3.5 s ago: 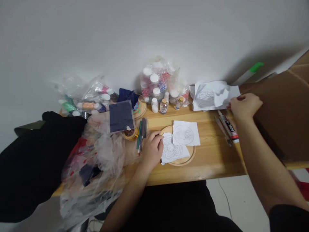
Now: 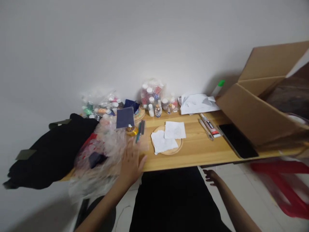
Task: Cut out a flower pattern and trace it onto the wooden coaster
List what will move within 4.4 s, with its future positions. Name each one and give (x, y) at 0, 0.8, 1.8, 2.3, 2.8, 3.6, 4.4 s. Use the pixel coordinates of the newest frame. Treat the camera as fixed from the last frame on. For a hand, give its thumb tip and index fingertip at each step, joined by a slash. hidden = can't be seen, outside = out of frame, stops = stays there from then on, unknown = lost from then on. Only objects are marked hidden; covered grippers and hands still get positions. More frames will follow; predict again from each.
paper with flower pattern: (163, 142) (163, 142) (163, 142) (163, 142) (165, 142) (172, 138) (174, 124)
square paper with oval drawing: (175, 130) (174, 127) (171, 123) (163, 116) (161, 116) (163, 118) (161, 123)
left hand: (144, 156)/(140, 142) (155, 142)/(153, 135) (160, 124)/(161, 123) (156, 120)/(152, 117) (154, 121)/(152, 119) (156, 122)/(153, 121) (159, 124)/(159, 123)
right hand: (199, 169)/(202, 171) (180, 127)/(179, 122) (177, 124)/(179, 120) (171, 128)/(173, 133) (163, 137)/(163, 130) (174, 131)/(172, 128) (179, 121)/(181, 121)

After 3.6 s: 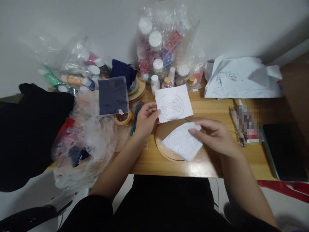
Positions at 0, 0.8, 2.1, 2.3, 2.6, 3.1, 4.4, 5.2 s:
paper with flower pattern: (183, 141) (190, 117) (191, 132) (188, 143) (178, 144) (185, 155) (185, 143) (186, 143)
square paper with oval drawing: (173, 104) (169, 113) (166, 115) (159, 108) (169, 116) (182, 134) (200, 112) (224, 87)
left hand: (161, 110)/(157, 106) (166, 115)/(166, 110) (155, 109)/(158, 106) (147, 104)/(146, 99) (159, 110)/(158, 104) (174, 123)/(175, 115) (178, 154)/(181, 141) (178, 154)/(181, 142)
right hand: (190, 132)/(187, 126) (201, 115)/(204, 114) (203, 129)/(204, 130) (199, 147)/(201, 140) (192, 147)/(195, 140) (190, 134)/(189, 133) (204, 120)/(208, 115) (255, 99)/(261, 89)

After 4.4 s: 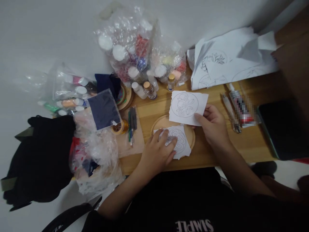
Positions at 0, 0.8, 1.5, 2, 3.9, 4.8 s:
paper with flower pattern: (176, 142) (177, 142) (180, 144) (179, 146) (168, 146) (171, 140)
square paper with oval drawing: (188, 108) (210, 75) (210, 75) (235, 61) (229, 57) (229, 57)
clear white pen: (231, 113) (231, 113) (231, 113) (231, 113) hidden (204, 117)
left hand: (174, 151)/(175, 139) (174, 151)/(175, 139) (174, 151)/(176, 139) (172, 150)/(176, 139) (158, 134)/(158, 128) (159, 138)/(160, 127)
right hand: (193, 115)/(197, 109) (244, 82)/(251, 69) (223, 81)/(224, 89) (254, 61)/(246, 72) unknown

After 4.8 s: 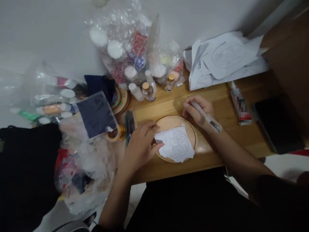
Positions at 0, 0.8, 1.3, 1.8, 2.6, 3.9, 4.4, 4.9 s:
clear white pen: (206, 117) (198, 118) (222, 117) (215, 122) (206, 129) hidden hidden hidden
left hand: (161, 142)/(160, 129) (166, 159)/(161, 138) (157, 132)/(155, 131) (155, 134)/(158, 130) (160, 133)/(156, 125) (161, 136)/(158, 125) stops
right hand: (183, 104)/(185, 106) (178, 114)/(178, 109) (188, 102)/(187, 106) unknown

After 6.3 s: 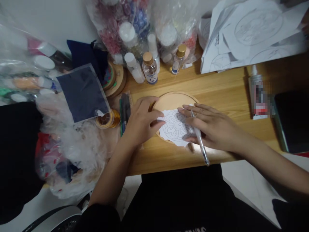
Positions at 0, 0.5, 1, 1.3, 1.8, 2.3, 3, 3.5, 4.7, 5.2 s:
clear white pen: (199, 137) (200, 137) (200, 135) (197, 134) (190, 135) (198, 135) (203, 163) (220, 156) (201, 135) (201, 137)
left hand: (164, 121)/(164, 118) (165, 126)/(168, 118) (165, 128)/(167, 117) (166, 134)/(168, 117) (166, 133)/(168, 117) (164, 132)/(167, 116) (164, 131)/(167, 116) (164, 132)/(167, 116) (165, 134)/(168, 116) (165, 134)/(168, 116)
right hand: (186, 139)/(181, 121) (184, 135)/(180, 122) (184, 135)/(178, 116) (182, 137)/(180, 118) (176, 134)/(180, 119) (183, 133)/(181, 120) (187, 149)/(188, 149) (203, 138)/(200, 140) (189, 133)/(184, 120) (191, 133)/(181, 115)

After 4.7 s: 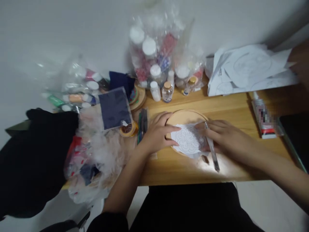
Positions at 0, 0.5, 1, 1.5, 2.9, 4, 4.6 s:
clear white pen: (211, 148) (212, 150) (211, 148) (208, 145) (204, 144) stops
left hand: (177, 146)/(179, 129) (177, 146)/(180, 129) (174, 143)/(178, 130) (173, 140)/(177, 127) stops
right hand: (200, 146)/(195, 133) (202, 146)/(193, 129) (200, 146)/(192, 131) (198, 145)/(192, 132) (193, 146)/(193, 133) (191, 149)/(193, 132) (191, 149)/(194, 133)

